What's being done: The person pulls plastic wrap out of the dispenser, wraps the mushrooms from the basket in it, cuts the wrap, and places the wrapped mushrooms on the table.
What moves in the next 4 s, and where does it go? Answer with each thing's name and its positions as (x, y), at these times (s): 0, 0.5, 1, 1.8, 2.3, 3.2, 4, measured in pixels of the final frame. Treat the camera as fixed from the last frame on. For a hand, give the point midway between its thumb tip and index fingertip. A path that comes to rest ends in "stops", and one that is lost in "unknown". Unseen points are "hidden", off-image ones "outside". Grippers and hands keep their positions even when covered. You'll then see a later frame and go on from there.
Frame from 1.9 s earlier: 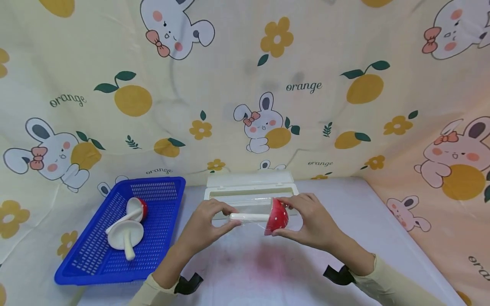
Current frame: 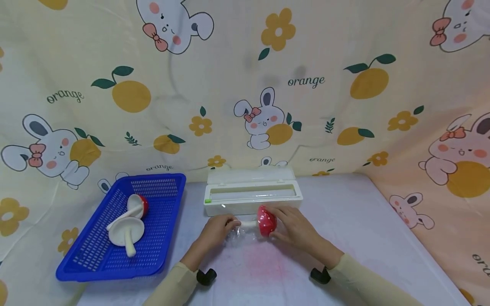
left hand: (244, 224) (242, 221) (241, 227) (217, 209) (216, 200) (217, 196) (217, 196)
right hand: (271, 221) (271, 220) (268, 220) (265, 215) (250, 203) (233, 194) (223, 195)

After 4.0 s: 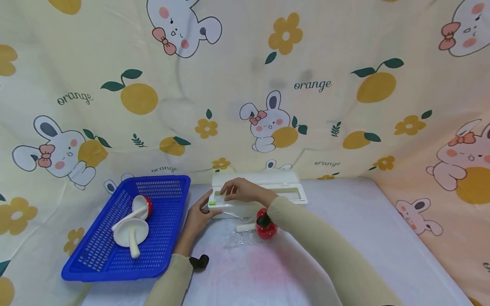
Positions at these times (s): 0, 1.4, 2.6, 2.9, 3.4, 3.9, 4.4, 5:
green cutter slider: (212, 203) (212, 204) (214, 203) (218, 203) (239, 202) (274, 200) (303, 200) hidden
right hand: (228, 197) (219, 203) (224, 203) (227, 203) (247, 201) (282, 200) (311, 200) (292, 204)

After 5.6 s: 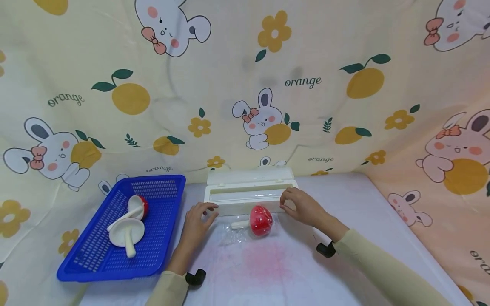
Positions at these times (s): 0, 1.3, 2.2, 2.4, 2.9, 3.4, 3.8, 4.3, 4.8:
left hand: (222, 210) (241, 235) (243, 226) (240, 225) (240, 225) (241, 225) (242, 227) (243, 228) (236, 229)
right hand: (285, 207) (273, 219) (272, 217) (271, 219) (273, 219) (275, 216) (274, 220) (273, 221) (269, 225)

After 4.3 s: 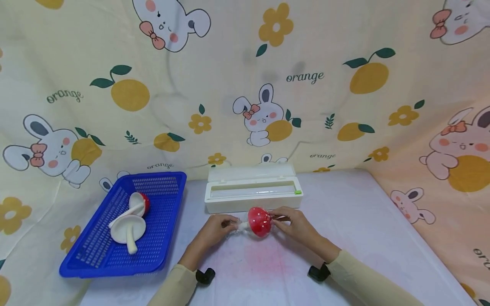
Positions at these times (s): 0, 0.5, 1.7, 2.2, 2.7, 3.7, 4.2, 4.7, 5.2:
red-capped toy mushroom: (256, 223) (253, 222) (253, 223) (255, 229) (255, 225) (265, 212) (266, 212) (263, 216) (259, 219)
sheet of clear plastic wrap: (247, 225) (244, 224) (246, 225) (247, 230) (247, 228) (259, 219) (261, 220) (258, 225) (256, 227)
left hand: (244, 225) (237, 226) (239, 225) (240, 228) (242, 227) (256, 228) (253, 231) (256, 227) (255, 231)
right hand: (274, 219) (270, 223) (274, 222) (275, 228) (274, 221) (275, 209) (276, 210) (274, 210) (272, 209)

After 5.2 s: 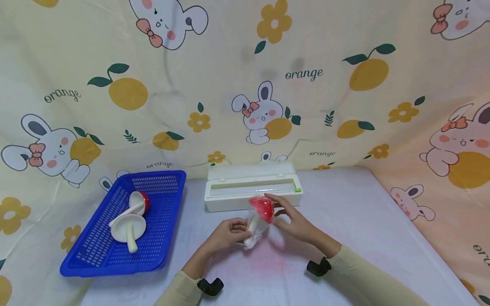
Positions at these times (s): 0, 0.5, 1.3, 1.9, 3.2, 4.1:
left hand: (255, 230) (258, 234) (258, 232) (256, 228) (250, 211) (251, 203)

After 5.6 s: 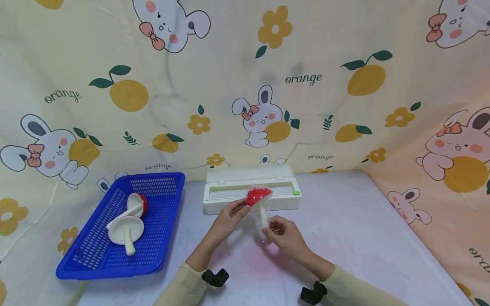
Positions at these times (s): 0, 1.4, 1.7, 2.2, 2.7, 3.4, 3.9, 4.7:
red-capped toy mushroom: (260, 204) (311, 182) (307, 185) (306, 184) (305, 175) stops
sheet of clear plastic wrap: (261, 210) (312, 186) (308, 188) (306, 187) (304, 175) stops
left hand: (254, 202) (220, 192) (219, 192) (220, 191) (222, 191) (224, 193) (222, 190) (221, 186)
right hand: (268, 227) (321, 198) (316, 199) (316, 196) (307, 187) (293, 192) (292, 190) (292, 182)

